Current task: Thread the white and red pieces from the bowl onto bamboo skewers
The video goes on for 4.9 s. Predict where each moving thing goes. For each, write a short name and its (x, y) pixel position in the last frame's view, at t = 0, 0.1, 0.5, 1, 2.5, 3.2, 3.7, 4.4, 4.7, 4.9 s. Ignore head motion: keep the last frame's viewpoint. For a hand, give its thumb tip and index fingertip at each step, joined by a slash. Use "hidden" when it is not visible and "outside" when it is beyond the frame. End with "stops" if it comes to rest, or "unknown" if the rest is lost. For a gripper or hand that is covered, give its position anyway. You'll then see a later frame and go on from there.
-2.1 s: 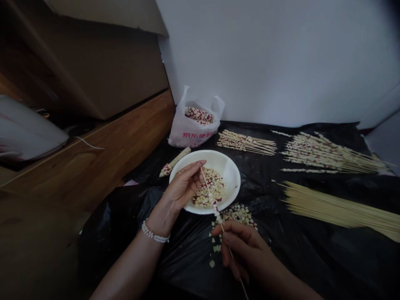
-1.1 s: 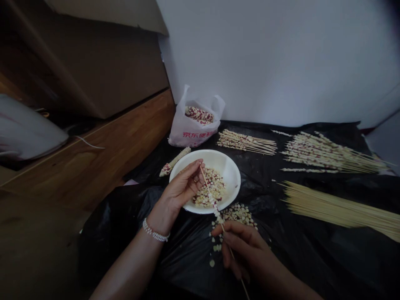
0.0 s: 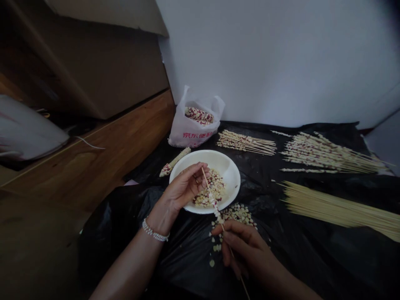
bamboo skewer with corn kernels: (222, 224) (222, 224) (223, 223) (227, 219) (233, 213) (218, 229) (220, 228) stops
left hand: (202, 166)/(204, 165) (203, 165)/(205, 165) (208, 171)/(210, 171) (220, 187)/(221, 187) (207, 172)/(205, 175) (199, 168)/(199, 159) (203, 169)/(203, 162) (205, 170)/(205, 164) (198, 161)/(204, 162) (202, 165)/(204, 164)
right hand: (220, 230)/(211, 236) (221, 232)/(212, 236) (221, 230)/(212, 233) (224, 225)/(215, 225) (230, 216)/(222, 219) (217, 243)/(213, 249) (219, 239)/(214, 245) (219, 237)/(214, 242) (219, 234)/(212, 241) (219, 233)/(212, 239)

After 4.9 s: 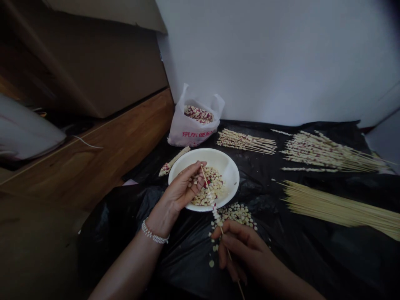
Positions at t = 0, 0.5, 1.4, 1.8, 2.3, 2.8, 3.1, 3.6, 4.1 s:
bamboo skewer with corn kernels: (221, 227) (225, 221) (226, 220) (225, 220) (224, 222) stops
handful of white and red corn kernels: (195, 180) (201, 187) (195, 178) (195, 176) (191, 176) (194, 177) stops
left hand: (201, 164)/(203, 163) (214, 175)/(215, 175) (198, 167)/(203, 160) (198, 169)/(206, 161) (192, 163)/(198, 158) (199, 171)/(201, 160) (197, 166)/(199, 160) (202, 169)/(202, 158) (200, 167)/(203, 158)
right hand: (219, 233)/(212, 239) (222, 227)/(215, 230) (224, 226)/(215, 228) (222, 226)/(214, 229) (221, 229)/(213, 231) (220, 229)/(213, 232) (220, 229)/(213, 231) (220, 232)/(212, 236) (220, 231)/(212, 236)

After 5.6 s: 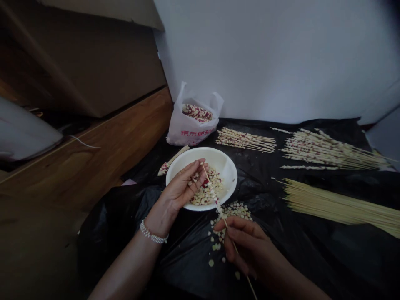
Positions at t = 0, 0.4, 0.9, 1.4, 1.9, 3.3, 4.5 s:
handful of white and red corn kernels: (194, 178) (194, 179) (199, 184) (196, 179) stops
left hand: (198, 165)/(201, 159) (201, 167)/(202, 162) (208, 175)/(210, 171) (204, 179)/(207, 161) (199, 166)/(203, 161) (200, 167)/(203, 160) (197, 163)/(203, 158)

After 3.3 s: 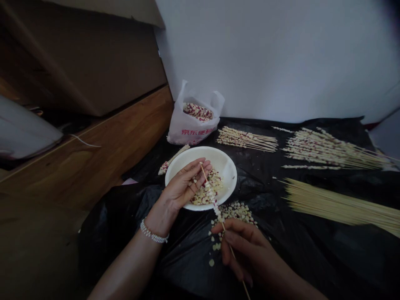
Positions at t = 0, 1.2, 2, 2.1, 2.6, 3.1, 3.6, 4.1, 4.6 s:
bamboo skewer with corn kernels: (223, 223) (225, 221) (223, 223) (223, 223) (223, 223) (229, 216) (227, 219) (223, 222) (222, 223)
left hand: (201, 167)/(204, 159) (198, 162)/(204, 158) (202, 166)/(204, 164) (202, 167)/(203, 163) (205, 172)/(204, 167) (207, 174)/(209, 165) (201, 171)/(203, 158) (196, 166)/(200, 157) (197, 166)/(200, 157)
right hand: (222, 230)/(212, 234) (223, 228)/(214, 231) (221, 228)/(212, 234) (221, 229)/(212, 234) (221, 229)/(212, 233) (227, 220)/(218, 223) (225, 226)/(216, 228) (222, 229)/(213, 234) (221, 231)/(212, 235)

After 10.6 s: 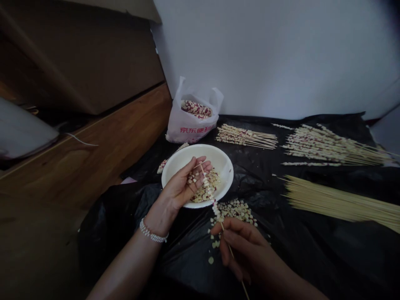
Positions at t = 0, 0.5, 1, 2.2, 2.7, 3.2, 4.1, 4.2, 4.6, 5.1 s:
bamboo skewer with corn kernels: (221, 223) (221, 222) (222, 221) (222, 222) (222, 222) (221, 222) (226, 215) (228, 212) (223, 219) (222, 220)
left hand: (196, 160)/(203, 158) (199, 164)/(202, 158) (199, 164)/(201, 158) (203, 163)/(201, 159) (197, 160)/(202, 157) (200, 165)/(203, 161) (205, 168)/(208, 163) (202, 173)/(206, 158) (194, 166)/(201, 158) (198, 170)/(202, 160)
right hand: (220, 230)/(212, 236) (220, 232)/(211, 238) (220, 229)/(212, 233) (221, 228)/(213, 234) (220, 230)/(212, 236) (218, 230)/(212, 236) (223, 220)/(216, 224) (226, 217)/(218, 222) (221, 227)/(214, 233) (220, 228)/(213, 233)

